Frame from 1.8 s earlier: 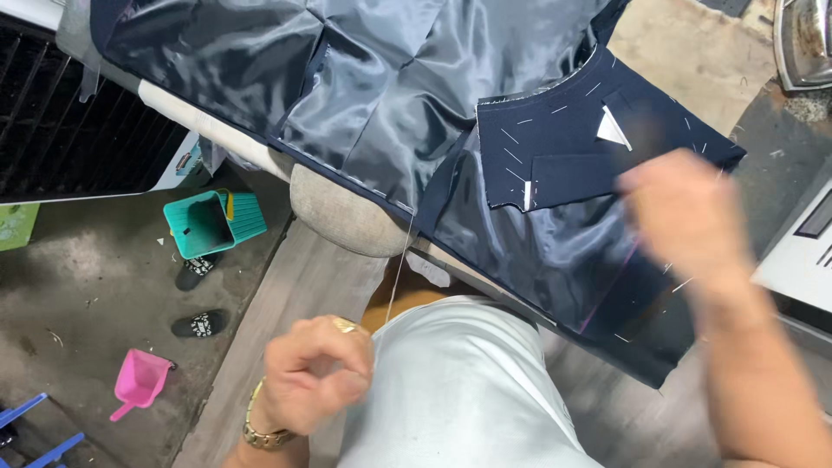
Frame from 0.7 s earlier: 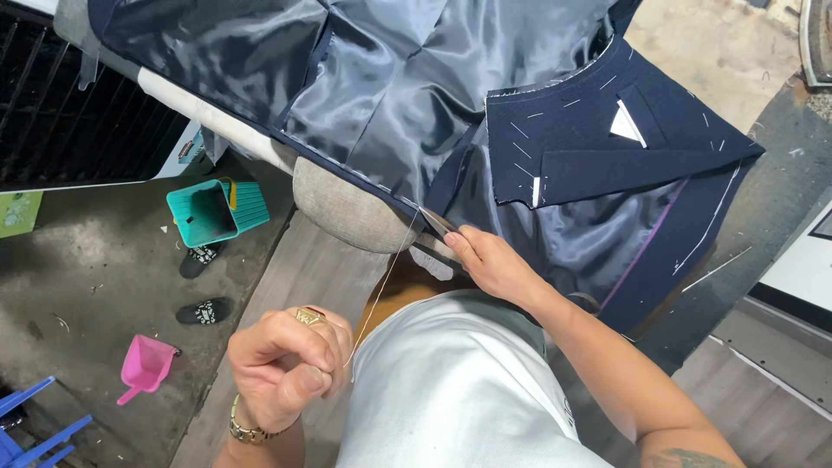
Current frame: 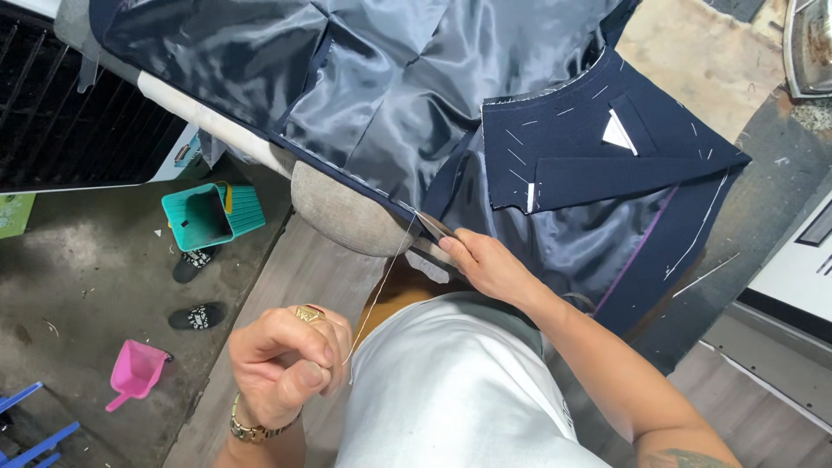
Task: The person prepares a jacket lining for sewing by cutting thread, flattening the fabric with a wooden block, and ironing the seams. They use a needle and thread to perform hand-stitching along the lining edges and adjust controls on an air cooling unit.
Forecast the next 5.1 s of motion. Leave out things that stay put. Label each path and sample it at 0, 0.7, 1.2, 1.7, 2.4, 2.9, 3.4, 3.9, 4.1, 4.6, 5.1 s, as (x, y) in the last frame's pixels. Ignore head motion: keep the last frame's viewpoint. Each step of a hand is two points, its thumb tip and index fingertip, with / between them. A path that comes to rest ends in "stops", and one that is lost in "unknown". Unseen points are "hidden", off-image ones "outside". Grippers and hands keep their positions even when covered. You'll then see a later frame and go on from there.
large metal tailor's shears: (478, 266) (773, 197) hidden hidden hidden (766, 225) stops
needle with white thread: (365, 320) (308, 255) (285, 228) (178, 94) outside hidden hidden hidden hidden hidden hidden
grey oval pressing cushion: (351, 205) (351, 205) (351, 205) (351, 205) (351, 205) (347, 212) (340, 240) (306, 272) (349, 215) hidden hidden
left hand: (323, 365)/(326, 360) (350, 297)/(350, 287) (185, 194)/(186, 192) outside outside outside (237, 240)/(249, 223) (281, 257)/(293, 246) (328, 192)/(317, 183) (362, 173)/(371, 157) (339, 229)/(354, 230)
right hand: (444, 239)/(469, 261) (783, 124)/(778, 149) (765, 118)/(768, 150) (629, 213)/(633, 213) (410, 200)/(431, 198) (381, 231)/(395, 231) (362, 268)/(378, 263) (322, 303)/(347, 303) (342, 286)/(364, 287) (385, 252)/(399, 259) (437, 271)/(444, 268)

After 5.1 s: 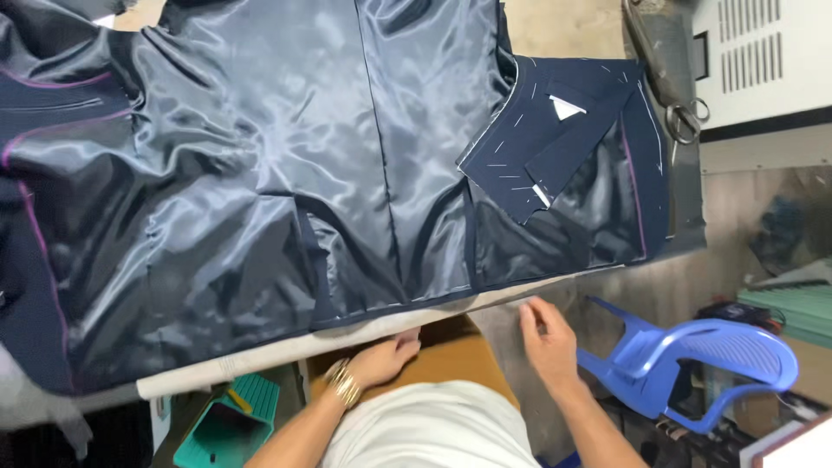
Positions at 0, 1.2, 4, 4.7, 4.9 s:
navy jacket with satin lining: (351, 137) (359, 127) (425, 123) (370, 165) (375, 168)
left hand: (415, 349)/(418, 336) (308, 341)/(295, 336) (432, 100)/(442, 89) (383, 309)/(393, 293) (413, 319)/(413, 307)
right hand: (520, 310)/(522, 302) (349, 347)/(349, 340) (662, 185)/(666, 188) (452, 313)/(447, 305) (493, 302)/(490, 293)

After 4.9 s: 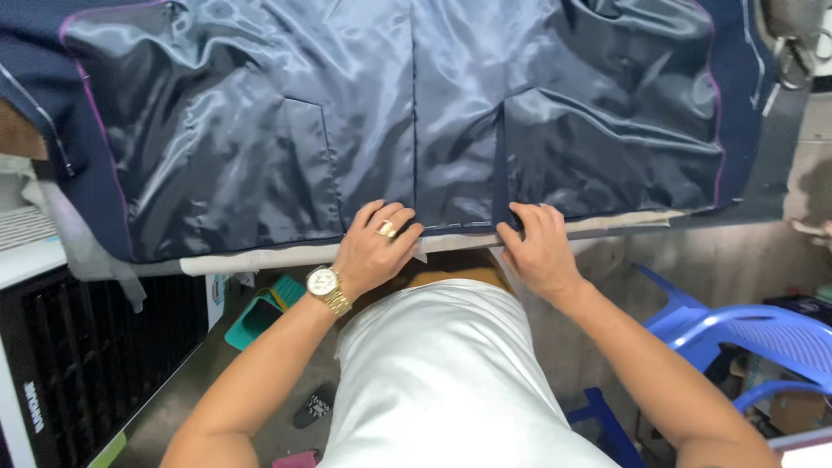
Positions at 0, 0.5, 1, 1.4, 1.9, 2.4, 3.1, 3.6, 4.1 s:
navy jacket with satin lining: (411, 85) (408, 73) (415, 54) (417, 60) (406, 75) (408, 84) (406, 71) (404, 26) (403, 1)
left hand: (418, 237)/(419, 226) (463, 230)/(464, 218) (502, 128)/(516, 94) (416, 199)/(428, 175) (389, 240)/(392, 234) (399, 244)/(395, 241) (369, 262)/(377, 242) (352, 136)/(352, 117) (251, 140)/(218, 116)
right hand: (506, 236)/(503, 225) (530, 224)/(518, 218) (512, 214)/(514, 203) (475, 233)/(478, 226) (439, 239)/(433, 237) (449, 241)/(449, 242) (458, 250)/(459, 242) (466, 183)/(468, 172) (314, 113)/(307, 93)

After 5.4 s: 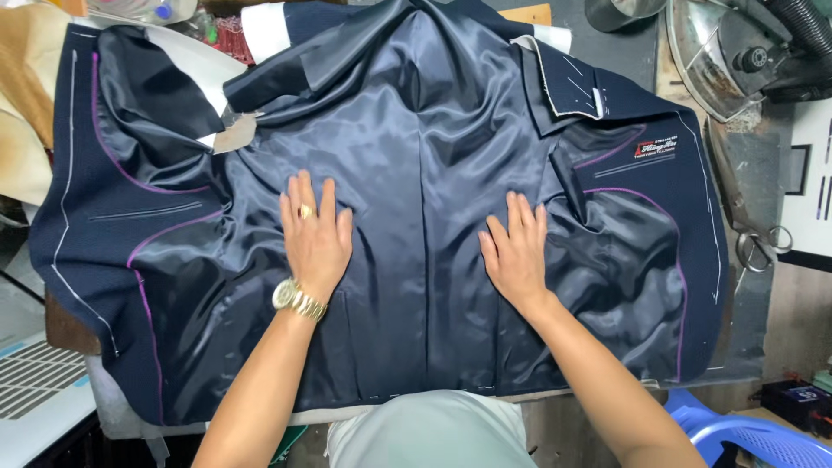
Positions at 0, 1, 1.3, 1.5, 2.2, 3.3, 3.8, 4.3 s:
large metal tailor's shears: (736, 205) (736, 205) (736, 205) (736, 205) (736, 205) (736, 205) (744, 199) (614, 193)
left hand: (348, 211)/(329, 180) (361, 214)/(360, 184) (328, 197)/(327, 174) (369, 283)/(373, 260) (296, 181)/(281, 150) (259, 214)/(265, 199) (288, 279)/(294, 266) (190, 177)/(190, 165)
right hand: (480, 232)/(490, 217) (446, 237)/(452, 216) (467, 220)/(473, 200) (457, 286)/(458, 268) (374, 233)/(372, 216) (697, 214)/(682, 223) (696, 150)/(714, 177) unknown

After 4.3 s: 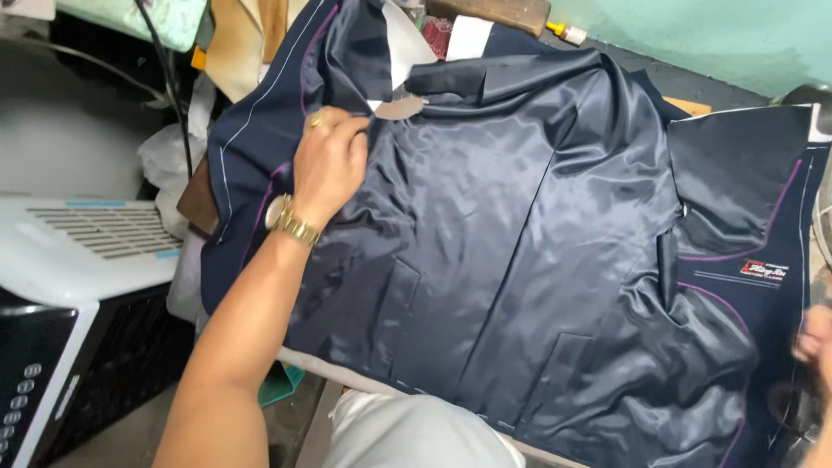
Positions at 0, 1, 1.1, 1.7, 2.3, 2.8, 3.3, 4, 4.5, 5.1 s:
large metal tailor's shears: (709, 304) (453, 179) (452, 180) (455, 181) (452, 179) (774, 397) outside (821, 417) stops
left hand: (363, 130)/(368, 121) (381, 115)/(374, 119) (381, 116)/(375, 120) (377, 104)/(372, 116) (381, 102)/(379, 113) unknown

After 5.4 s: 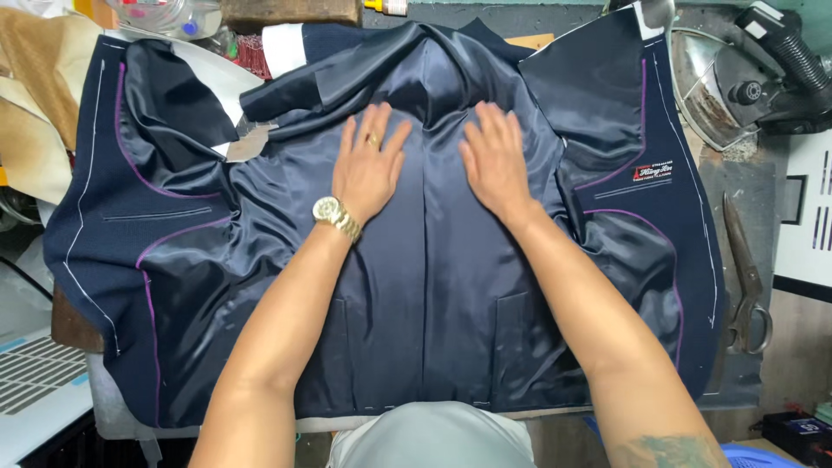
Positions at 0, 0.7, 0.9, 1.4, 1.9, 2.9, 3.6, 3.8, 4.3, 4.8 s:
brown wooden block: (75, 322) (75, 322) (75, 322) (75, 322) (75, 322) (75, 322) (75, 322) (75, 322) (81, 304) (225, 374)
left hand: (403, 156)/(407, 126) (401, 278)/(390, 245) (355, 223)/(332, 193) (367, 269)/(361, 244) (407, 248)/(405, 218) (301, 151)/(302, 136) (237, 289)/(232, 270) (34, 390)/(37, 373) (107, 311)/(54, 288) (249, 426)/(223, 411)
right hand: (460, 145)/(466, 126) (441, 274)/(444, 255) (479, 220)/(488, 204) (436, 271)/(436, 256) (450, 259)/(447, 244) (469, 193)/(477, 177) (498, 298)/(498, 290) (480, 336)/(480, 329) (428, 429)/(426, 420) (416, 449)/(415, 437)

